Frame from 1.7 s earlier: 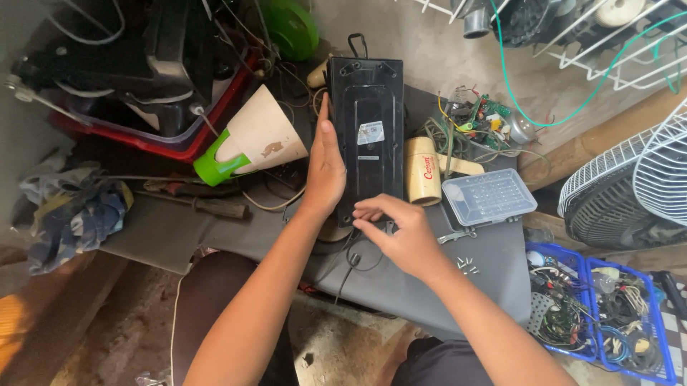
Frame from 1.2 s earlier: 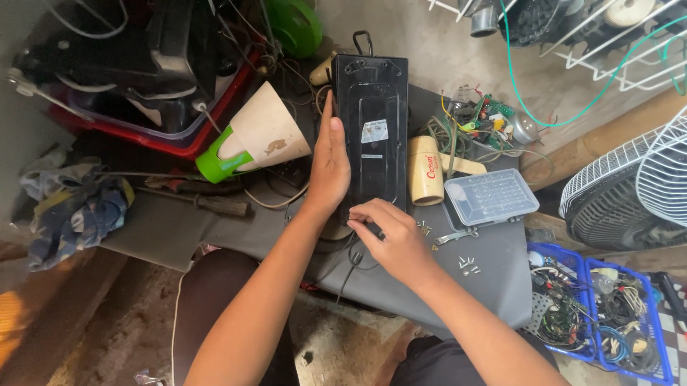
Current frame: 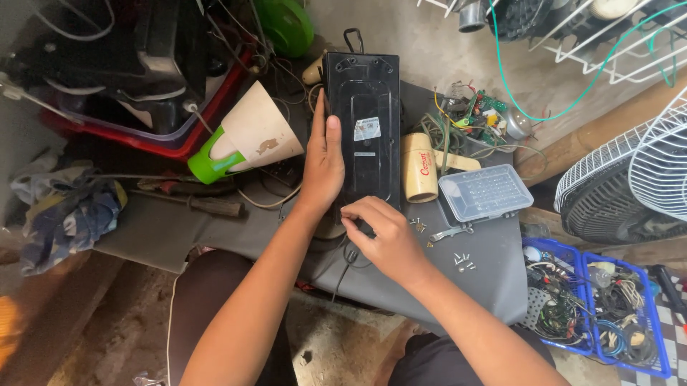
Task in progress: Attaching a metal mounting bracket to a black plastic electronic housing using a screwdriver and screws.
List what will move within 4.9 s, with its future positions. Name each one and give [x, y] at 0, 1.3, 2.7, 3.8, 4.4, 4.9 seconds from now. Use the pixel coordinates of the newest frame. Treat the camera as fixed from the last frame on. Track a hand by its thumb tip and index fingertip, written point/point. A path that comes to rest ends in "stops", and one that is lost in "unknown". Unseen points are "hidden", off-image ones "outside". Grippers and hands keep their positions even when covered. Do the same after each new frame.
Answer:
black and white precision screwdriver: [366, 228] [367, 228] hidden hidden [408, 229] [411, 234]
right hand: [345, 219]/[341, 215] [345, 218]/[342, 215] [343, 218]/[338, 218] [342, 220]/[338, 217] [376, 199]/[373, 197] [401, 234]/[407, 220]

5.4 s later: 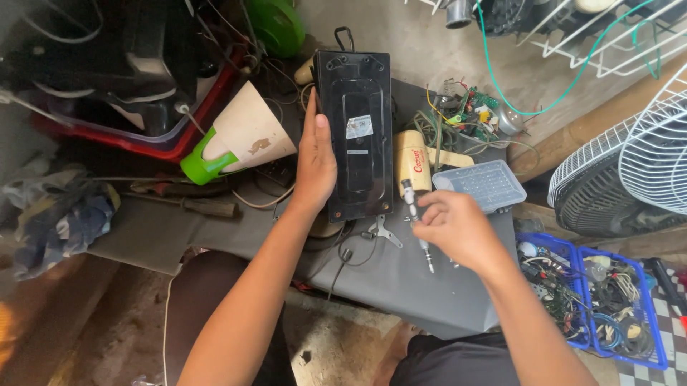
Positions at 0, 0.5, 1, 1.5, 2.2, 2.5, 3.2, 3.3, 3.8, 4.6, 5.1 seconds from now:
black and white precision screwdriver: [416, 224] [411, 193] [388, 209] [377, 222] [360, 222] [344, 221] [350, 239] [351, 234] [356, 229] [341, 223] [356, 230]
right hand: [412, 230]/[419, 206] [402, 199]/[418, 177] [374, 218]/[383, 203] [365, 227]/[376, 201] [354, 227]/[347, 205] [360, 237]/[338, 218] [344, 240]/[329, 231] [340, 237]/[335, 220] [383, 244]/[342, 219] [363, 239]/[333, 222] [348, 233]/[346, 220]

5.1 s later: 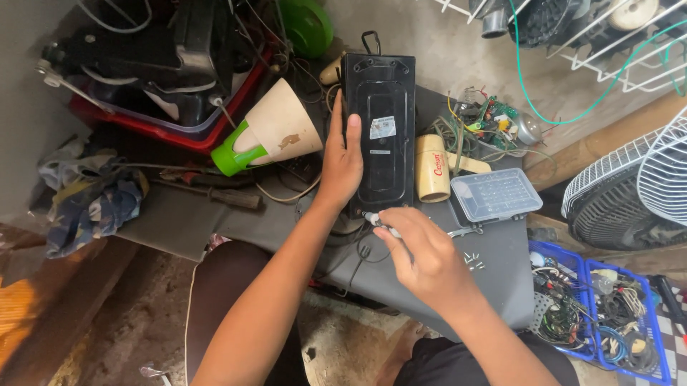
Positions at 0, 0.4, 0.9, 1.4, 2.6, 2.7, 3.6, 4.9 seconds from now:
black and white precision screwdriver: [386, 227] [371, 219] [379, 221] [376, 221] [379, 221] [373, 221] stops
right hand: [378, 230]/[377, 217] [387, 235]/[369, 228] [388, 235]/[371, 225] [380, 233]/[377, 231] [392, 233]/[376, 228] [399, 235]/[377, 235] [411, 241]/[378, 236] [381, 235]/[367, 227]

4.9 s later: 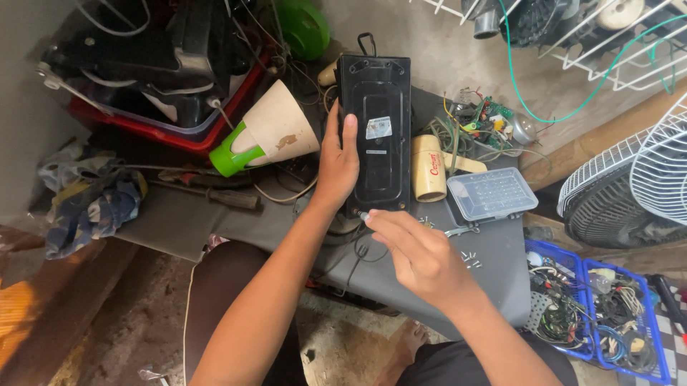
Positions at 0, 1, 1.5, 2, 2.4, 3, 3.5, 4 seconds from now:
black and white precision screwdriver: [367, 219] [370, 219] [366, 219] [389, 226] [370, 222] [366, 226] [370, 224] [380, 231]
left hand: [349, 113]/[339, 94] [358, 118]/[341, 99] [364, 122]/[346, 100] stops
right hand: [378, 233]/[364, 225] [376, 240]/[362, 225] [395, 230]/[378, 233] [414, 242]/[382, 227] [381, 235]/[383, 230] [392, 247]/[371, 235] [388, 242]/[368, 208] [378, 233]/[378, 226]

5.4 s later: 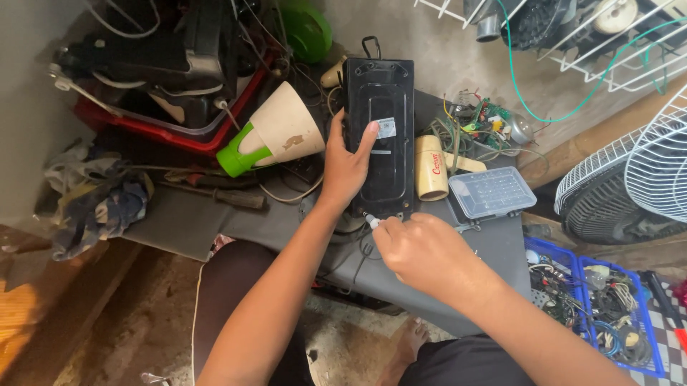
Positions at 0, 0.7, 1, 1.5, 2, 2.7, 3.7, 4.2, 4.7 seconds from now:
right hand: [387, 235]/[392, 243] [393, 235]/[395, 229] [383, 234]/[385, 220] [385, 229]/[393, 232] [391, 238]/[380, 235] [395, 234]/[386, 223] [397, 244]/[382, 229] [399, 237]/[382, 229] [394, 228]/[384, 237]

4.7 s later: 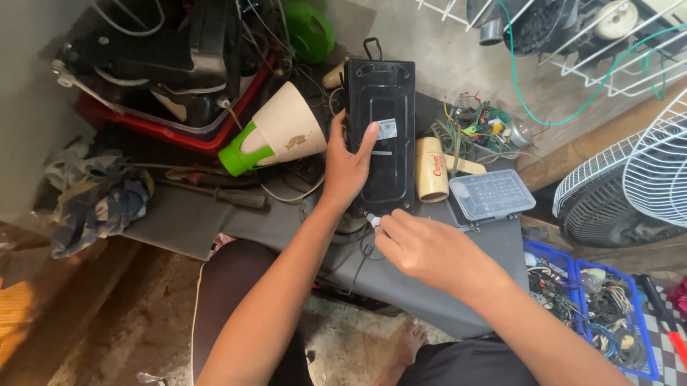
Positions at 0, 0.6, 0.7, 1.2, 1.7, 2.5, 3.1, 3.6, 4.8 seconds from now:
black and white precision screwdriver: [375, 221] [380, 221] [378, 221] [374, 221] [376, 219] [382, 222] [375, 218] [377, 221] [449, 164]
left hand: [379, 117]/[349, 106] [378, 119]/[351, 106] [379, 120]/[353, 107] [377, 122]/[353, 108] [377, 121]/[354, 108] [378, 122]/[354, 110] [381, 124]/[357, 111] [379, 121]/[354, 108] [362, 119]/[358, 114]
right hand: [396, 229]/[387, 238] [382, 229]/[381, 216] [393, 229]/[386, 223] [379, 230]/[387, 232] [397, 230]/[402, 246] [389, 227]/[397, 226] [397, 227]/[387, 224] [398, 239]/[383, 227] [430, 167]/[429, 170]

